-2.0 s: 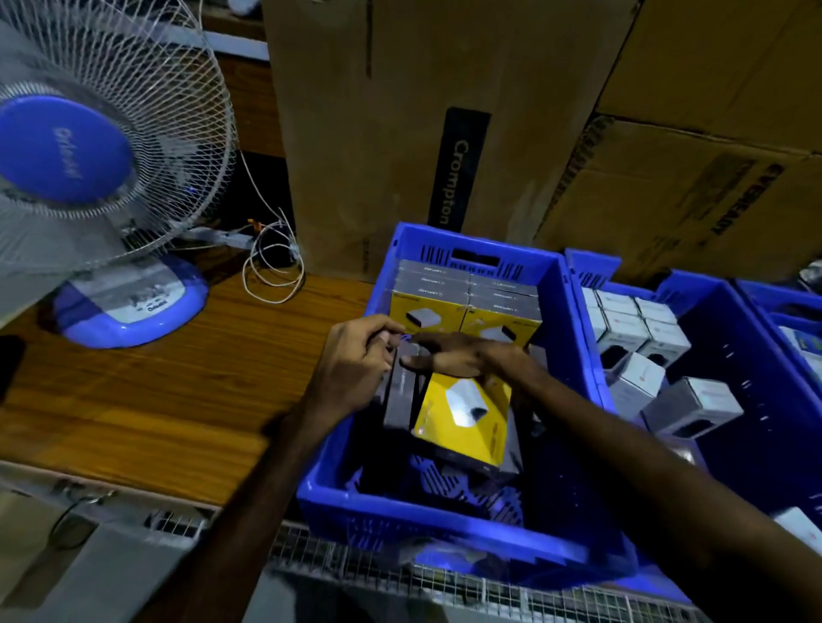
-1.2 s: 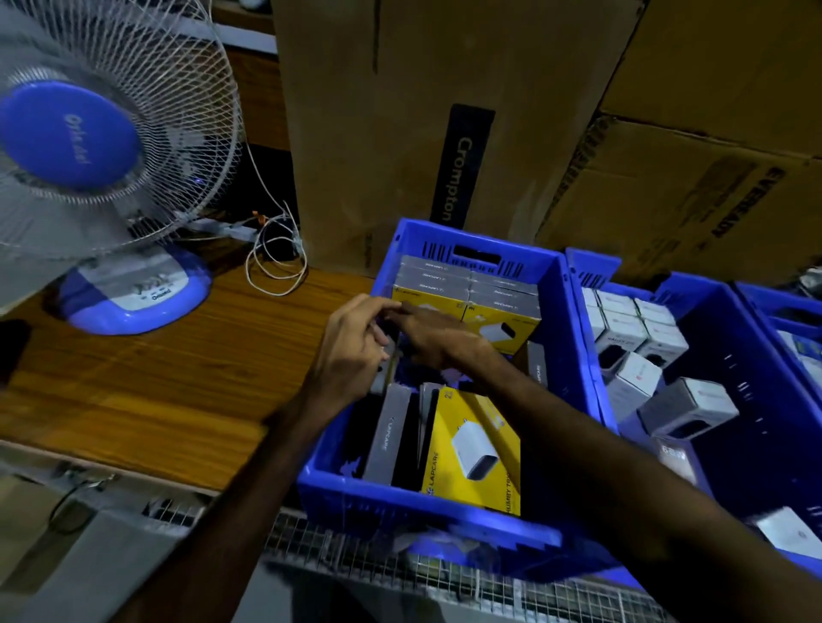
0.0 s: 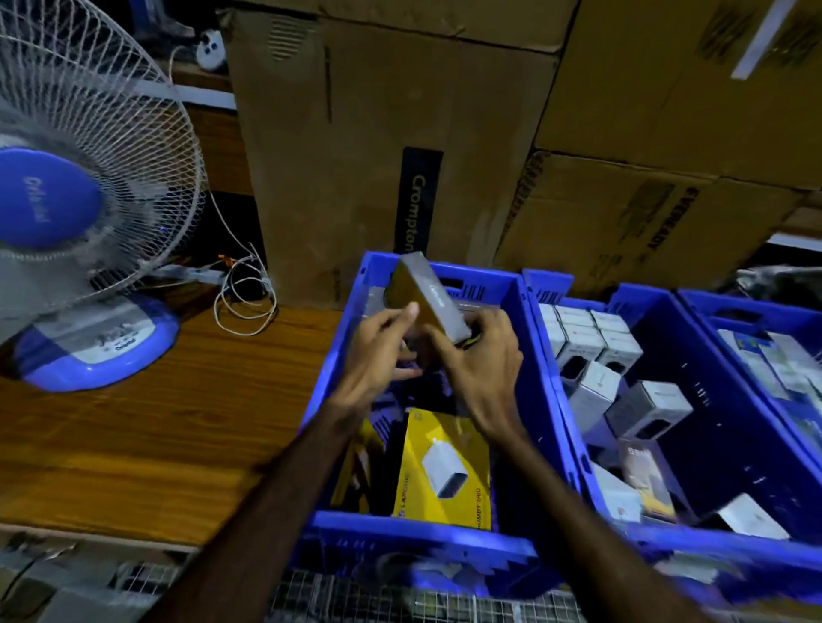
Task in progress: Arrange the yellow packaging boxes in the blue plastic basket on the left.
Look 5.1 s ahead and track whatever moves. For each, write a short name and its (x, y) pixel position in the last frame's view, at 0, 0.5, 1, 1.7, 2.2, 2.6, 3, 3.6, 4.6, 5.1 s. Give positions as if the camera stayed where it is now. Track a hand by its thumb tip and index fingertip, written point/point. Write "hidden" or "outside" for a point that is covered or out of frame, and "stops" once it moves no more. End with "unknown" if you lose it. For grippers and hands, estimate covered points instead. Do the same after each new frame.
yellow and grey Lapcare charger box: (424, 302) (415, 302) (406, 332) (404, 336) (418, 344) (395, 333) stops
yellow and grey Lapcare charger box: hidden hidden (465, 406) (465, 406) (465, 406) (471, 409) (464, 387) (460, 333) (478, 325) (475, 347)
left hand: (416, 307)/(420, 323) (412, 307)/(409, 291) (398, 342)/(409, 307) (391, 335)/(404, 305) (409, 338)/(421, 308) (459, 418)/(485, 418) (439, 381)/(459, 360) (443, 331)/(440, 301) (456, 325)/(446, 313) (457, 339)/(453, 324)
right hand: (429, 327)/(461, 330) (429, 376)/(449, 356) (509, 365)/(534, 327) (510, 370)/(533, 328) (521, 351)/(531, 330) (544, 350)/(533, 337) (541, 342)/(534, 337) (508, 340)/(517, 323) (529, 365)/(544, 329) (530, 362)/(547, 328)

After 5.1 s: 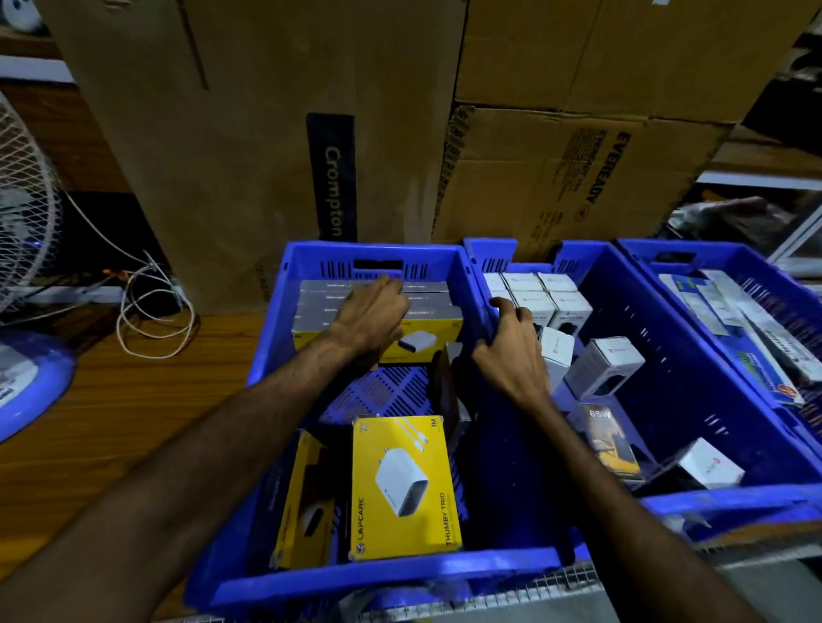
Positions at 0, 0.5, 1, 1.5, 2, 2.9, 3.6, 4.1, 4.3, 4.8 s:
yellow and grey Lapcare charger box: (451, 390) (451, 390) (458, 407) (440, 382) (384, 361) (324, 346) (323, 364) stops
yellow and grey Lapcare charger box: (402, 486) (402, 486) (402, 486) (402, 486) (402, 486) (402, 486) (402, 486) (401, 484) (407, 483) (401, 417)
left hand: (403, 328)/(396, 312) (424, 348)/(430, 309) (426, 402)/(458, 358) (428, 374)/(434, 349) (376, 372)/(366, 332) (272, 361)/(282, 337) (264, 364)/(286, 351) (277, 363)/(291, 353) (286, 366)/(295, 355) (328, 401)/(329, 371)
right hand: (482, 343)/(495, 303) (482, 338)/(497, 307) (505, 316)/(504, 307) (482, 319)/(481, 315) (432, 376)/(434, 334) (364, 335)/(367, 313) (357, 356)/(364, 341) (396, 460)/(387, 434) (408, 467)/(400, 416) (453, 390)/(445, 363)

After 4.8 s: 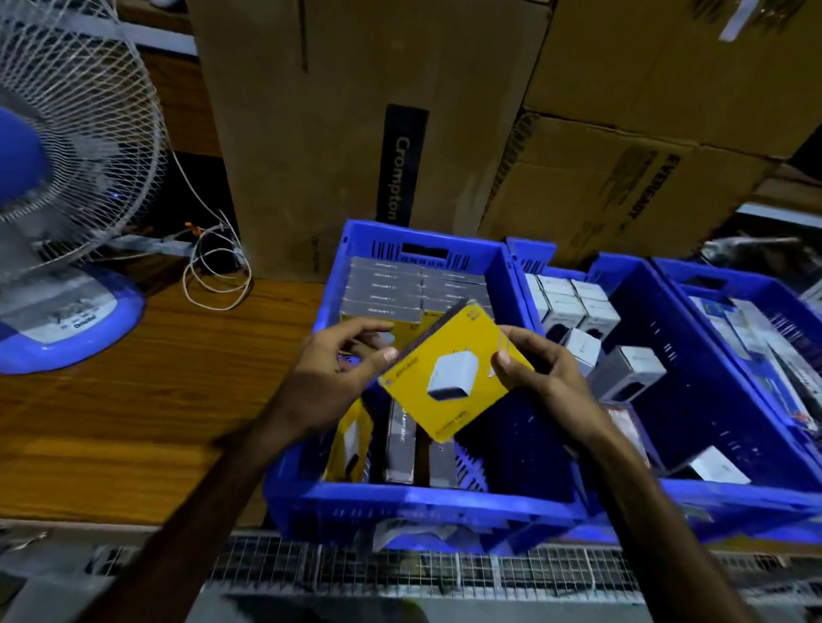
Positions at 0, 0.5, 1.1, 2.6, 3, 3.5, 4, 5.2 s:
yellow and grey Lapcare charger box: (452, 372) (468, 334) (471, 325) (458, 340) (468, 327) stops
yellow and grey Lapcare charger box: (442, 462) (442, 462) (442, 462) (442, 462) (450, 451) (485, 402) (490, 388) (471, 346)
left hand: (390, 350)/(392, 325) (423, 333)/(429, 289) (446, 322)/(445, 298) (435, 332)/(430, 315) (423, 426)/(466, 408) (456, 400)/(465, 368) (480, 386)/(479, 349) (461, 349)/(451, 327)
right hand: (498, 358)/(491, 336) (514, 368)/(529, 327) (530, 403)/(551, 367) (535, 402)/(552, 366) (535, 401)/(550, 367) (542, 390)/(545, 370) (506, 383)/(515, 349) (523, 385)/(545, 356)

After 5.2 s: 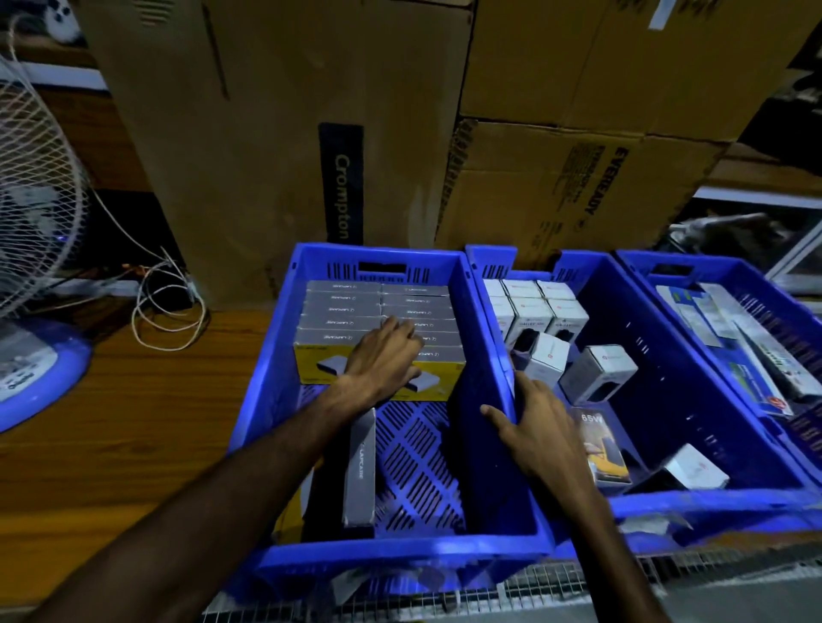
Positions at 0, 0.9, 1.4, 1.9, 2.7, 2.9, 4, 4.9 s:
yellow and grey Lapcare charger box: (360, 470) (359, 481) (390, 426) (333, 349) (328, 366) stops
yellow and grey Lapcare charger box: (293, 514) (293, 514) (293, 514) (293, 514) (293, 514) (293, 514) (308, 500) (401, 395)
left hand: (423, 369)/(412, 346) (320, 407)/(332, 388) (362, 414)/(355, 365) (299, 360)/(287, 318) (293, 337)/(293, 311) (297, 345)/(300, 314) (267, 431)/(272, 412) (379, 396)/(376, 360)
right hand: (484, 404)/(507, 369) (365, 434)/(356, 422) (418, 408)/(425, 402) (348, 357)/(357, 319) (368, 370)/(362, 346) (365, 384)/(359, 365) (323, 458)/(305, 445) (464, 388)/(466, 360)

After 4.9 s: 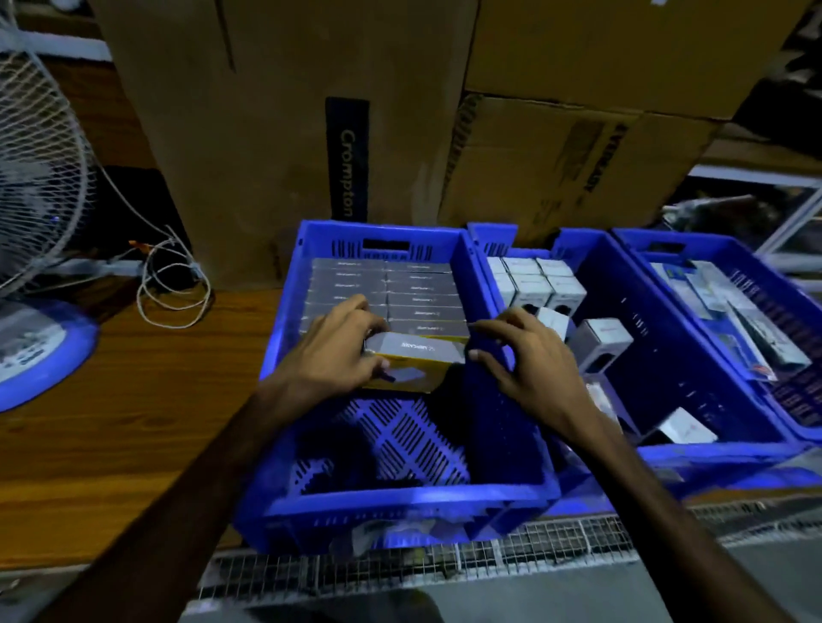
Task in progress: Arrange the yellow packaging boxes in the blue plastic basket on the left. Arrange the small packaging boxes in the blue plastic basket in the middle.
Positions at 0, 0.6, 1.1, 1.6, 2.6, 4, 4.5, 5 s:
yellow and grey Lapcare charger box: (414, 360) (438, 352) (436, 358) (455, 351) stops
small white Halley charger box: hidden (519, 342) (519, 342) (519, 342) (527, 356) (543, 352) (615, 298) (606, 294)
left hand: (391, 363)/(386, 329) (410, 354)/(407, 324) (396, 358)/(414, 343) (467, 345)/(452, 321) (500, 286)/(520, 283) (521, 289)/(535, 287) (581, 299)/(552, 258) (563, 322)/(554, 267)
right hand: (473, 354)/(474, 327) (498, 389)/(519, 348) (500, 389)/(518, 349) (553, 402)/(541, 371) (505, 351)/(505, 338) (527, 350)/(521, 317) (604, 312)/(600, 271) (588, 317)/(582, 271)

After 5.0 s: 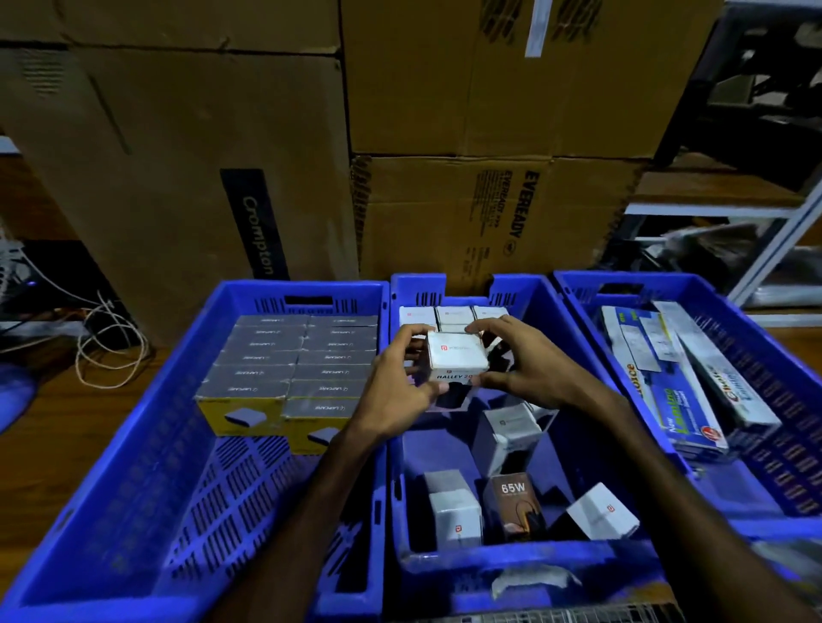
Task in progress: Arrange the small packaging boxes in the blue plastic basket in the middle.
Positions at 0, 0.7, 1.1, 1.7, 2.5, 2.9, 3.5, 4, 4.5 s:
small white Halley charger box: (455, 364) (427, 364) (429, 371) (443, 370) stops
small white Halley charger box: (507, 439) (507, 439) (507, 439) (516, 434) (501, 400) (487, 396) (470, 365) (467, 370) (470, 358)
small white Halley charger box: (541, 412) (541, 412) (541, 412) (537, 396) (534, 401) (534, 401) (534, 401) (534, 401) (542, 397)
left hand: (446, 387)/(433, 328) (412, 364)/(401, 324) (416, 367)/(410, 334) (505, 438)/(501, 389) (469, 407)/(488, 364) (473, 406)/(489, 361) (457, 356)/(454, 327) (455, 362)/(456, 334) (515, 407)/(511, 373)
right hand: (472, 381)/(467, 330) (439, 375)/(444, 346) (441, 387)/(452, 382) (568, 397)/(565, 391) (521, 420)/(525, 354) (494, 405)/(505, 359) (484, 376)/(481, 343) (476, 383)/(487, 349) (574, 382)/(571, 368)

